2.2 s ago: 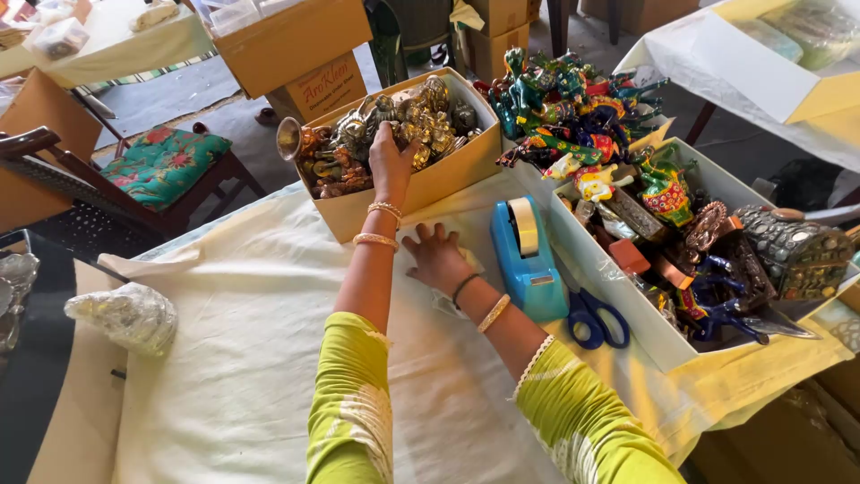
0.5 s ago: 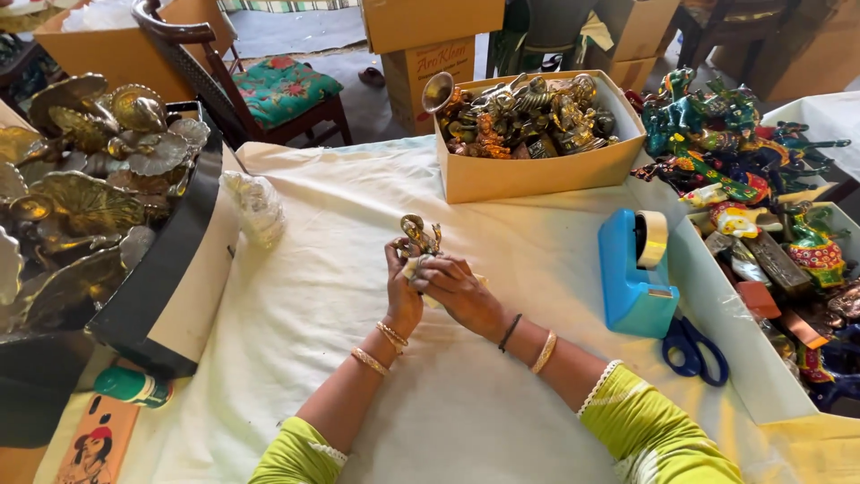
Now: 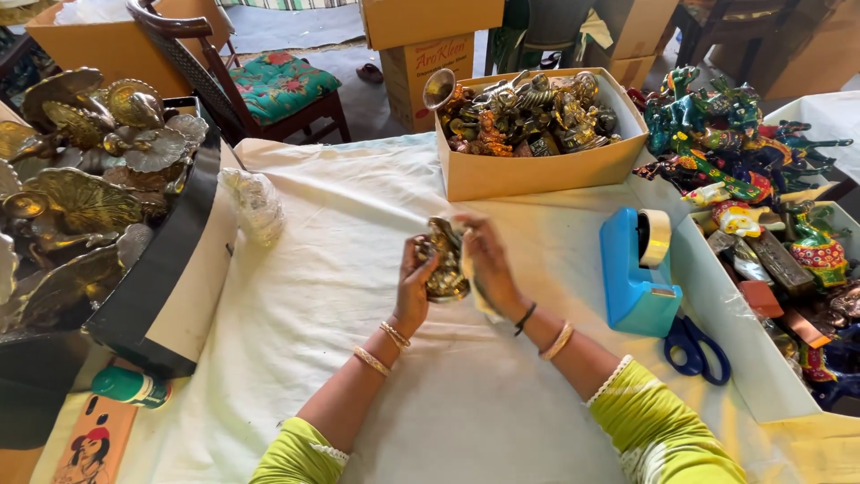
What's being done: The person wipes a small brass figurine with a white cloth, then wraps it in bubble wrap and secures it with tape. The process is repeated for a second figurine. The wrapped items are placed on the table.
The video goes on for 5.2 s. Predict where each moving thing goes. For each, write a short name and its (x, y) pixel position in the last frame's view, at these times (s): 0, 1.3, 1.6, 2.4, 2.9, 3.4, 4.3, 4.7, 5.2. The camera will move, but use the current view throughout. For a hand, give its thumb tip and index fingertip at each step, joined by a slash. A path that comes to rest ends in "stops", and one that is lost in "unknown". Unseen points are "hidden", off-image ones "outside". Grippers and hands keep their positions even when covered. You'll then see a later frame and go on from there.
small brass figurine: (442, 261) (461, 282) (457, 281) (436, 243) (428, 247) (423, 253) (444, 266) (442, 270) (435, 270)
small white cloth: (476, 276) (474, 257) (465, 251) (498, 256) (482, 256) (473, 247) (562, 239) (554, 238) (545, 248)
left hand: (435, 255)/(431, 238) (473, 276)/(451, 259) (468, 271)/(446, 256) (422, 251)/(421, 246) (409, 237)/(419, 222) (394, 232)/(405, 215) (423, 249)/(433, 235) (422, 248)/(434, 234) (439, 290)/(431, 242)
right hand: (471, 233)/(461, 221) (467, 235)/(467, 240) (459, 252)/(452, 243) (435, 287)/(425, 266) (438, 305)/(420, 297) (461, 254)/(461, 246) (506, 236)/(509, 226) (479, 250)/(484, 233) (491, 242)/(501, 229)

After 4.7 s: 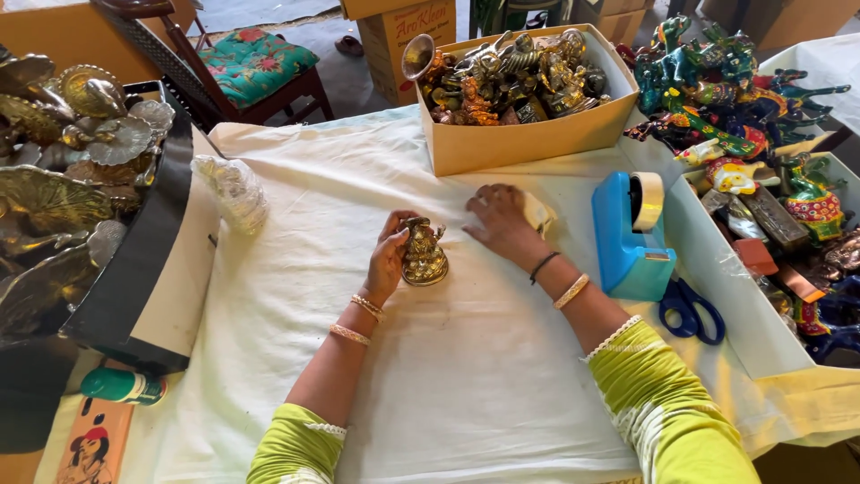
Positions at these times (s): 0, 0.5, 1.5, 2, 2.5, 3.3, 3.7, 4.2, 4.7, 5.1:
small white cloth: (536, 212) (549, 232) stops
small bubble wrap piece: hidden hidden hidden hidden outside outside (213, 473) (360, 335) (461, 225) (451, 227)
left hand: (404, 231)/(415, 215) (425, 272)/(415, 224) outside outside outside outside outside (337, 389)/(301, 331) (453, 246)/(455, 216) (418, 234)/(417, 220)
right hand: (464, 229)/(468, 211) (476, 220)/(485, 206) (490, 184)/(496, 177) unknown

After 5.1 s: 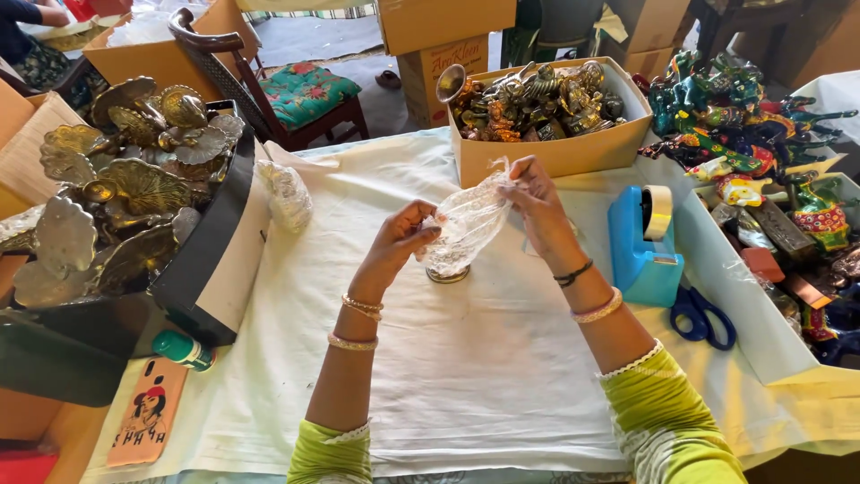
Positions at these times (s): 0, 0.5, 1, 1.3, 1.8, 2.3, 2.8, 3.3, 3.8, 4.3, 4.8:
small bubble wrap piece: (469, 226) (462, 254) (460, 243) (468, 238) (464, 256) (470, 260) (472, 268) (476, 268) (488, 276) (505, 262) (472, 253)
left hand: (439, 231)/(439, 219) (444, 235)/(444, 224) (440, 216)/(441, 203) (430, 207)/(433, 189) (439, 211)/(444, 192) (461, 229)/(458, 198) (441, 213)/(453, 214) (465, 223)/(457, 209) (468, 233)/(466, 224) (442, 261)/(442, 254) (441, 229)/(430, 201)
right hand: (499, 188)/(515, 182) (463, 223)/(467, 223) (482, 192)/(486, 201) (512, 178)/(509, 189) (469, 220)/(475, 216) (474, 211)/(471, 204) (470, 220)/(470, 215) (466, 235)/(463, 207) (478, 230)/(477, 223) (495, 213)/(494, 211) (484, 209)/(486, 201)

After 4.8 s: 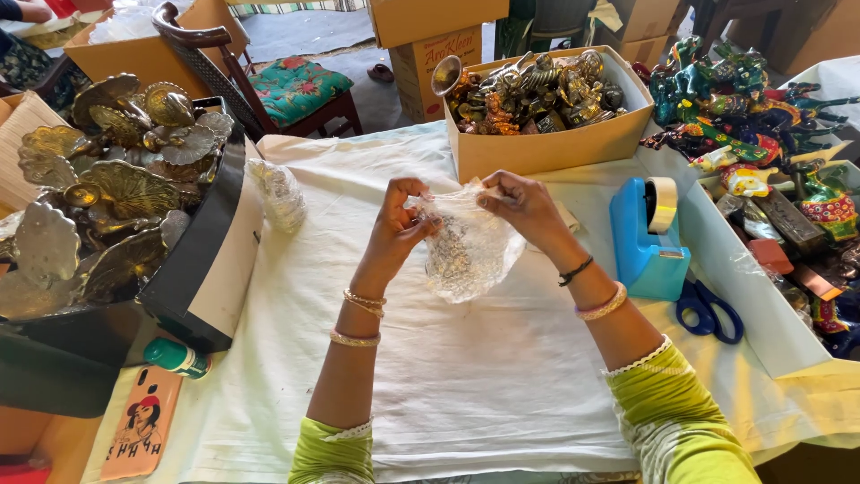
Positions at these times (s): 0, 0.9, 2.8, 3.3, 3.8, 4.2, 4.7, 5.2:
small bubble wrap piece: (469, 242) (470, 217) hidden hidden hidden hidden hidden hidden
left hand: (437, 219)/(425, 191) (418, 206)/(412, 180) outside outside outside outside outside outside
right hand: (481, 197)/(482, 190) (514, 180)/(516, 187) unknown

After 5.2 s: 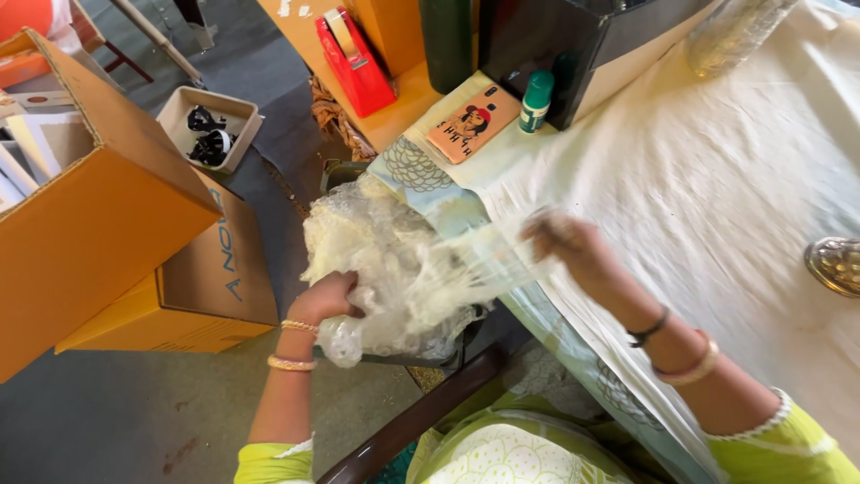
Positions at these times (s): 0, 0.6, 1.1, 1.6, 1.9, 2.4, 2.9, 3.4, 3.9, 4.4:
larger bubble wrap piece with orange sticker: (470, 269) (664, 266) (786, 321) outside outside (848, 288) (830, 313) (764, 313) (775, 318) (807, 327)
left hand: (364, 317)/(354, 290) (325, 325)/(337, 308) (486, 288)/(478, 251) outside (855, 255)/outside (790, 239)/outside (825, 206)/(811, 212) (817, 230)/(839, 194) (827, 262)/(842, 256) (847, 269)/outside
right hand: (543, 236)/(532, 239) (795, 234)/(780, 228) outside outside outside outside outside outside outside outside

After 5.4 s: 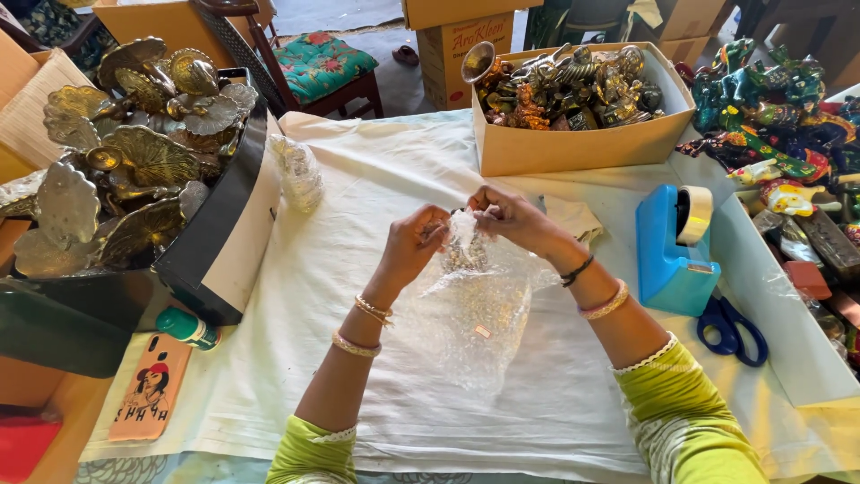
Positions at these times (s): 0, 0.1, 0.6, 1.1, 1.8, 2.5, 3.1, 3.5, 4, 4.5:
larger bubble wrap piece with orange sticker: (473, 307) (477, 307) (493, 298) (494, 305) (489, 299) (499, 289) (494, 286) (490, 287) (486, 287) (483, 285)
right hand: (473, 224)/(469, 213) (471, 227)/(466, 215) (476, 218)/(484, 213) (467, 230)/(469, 216) (462, 233)/(463, 211) (482, 223)/(481, 211) (473, 215)/(475, 210) (481, 201)/(482, 200) (493, 202)/(480, 194) (486, 212)/(478, 198)

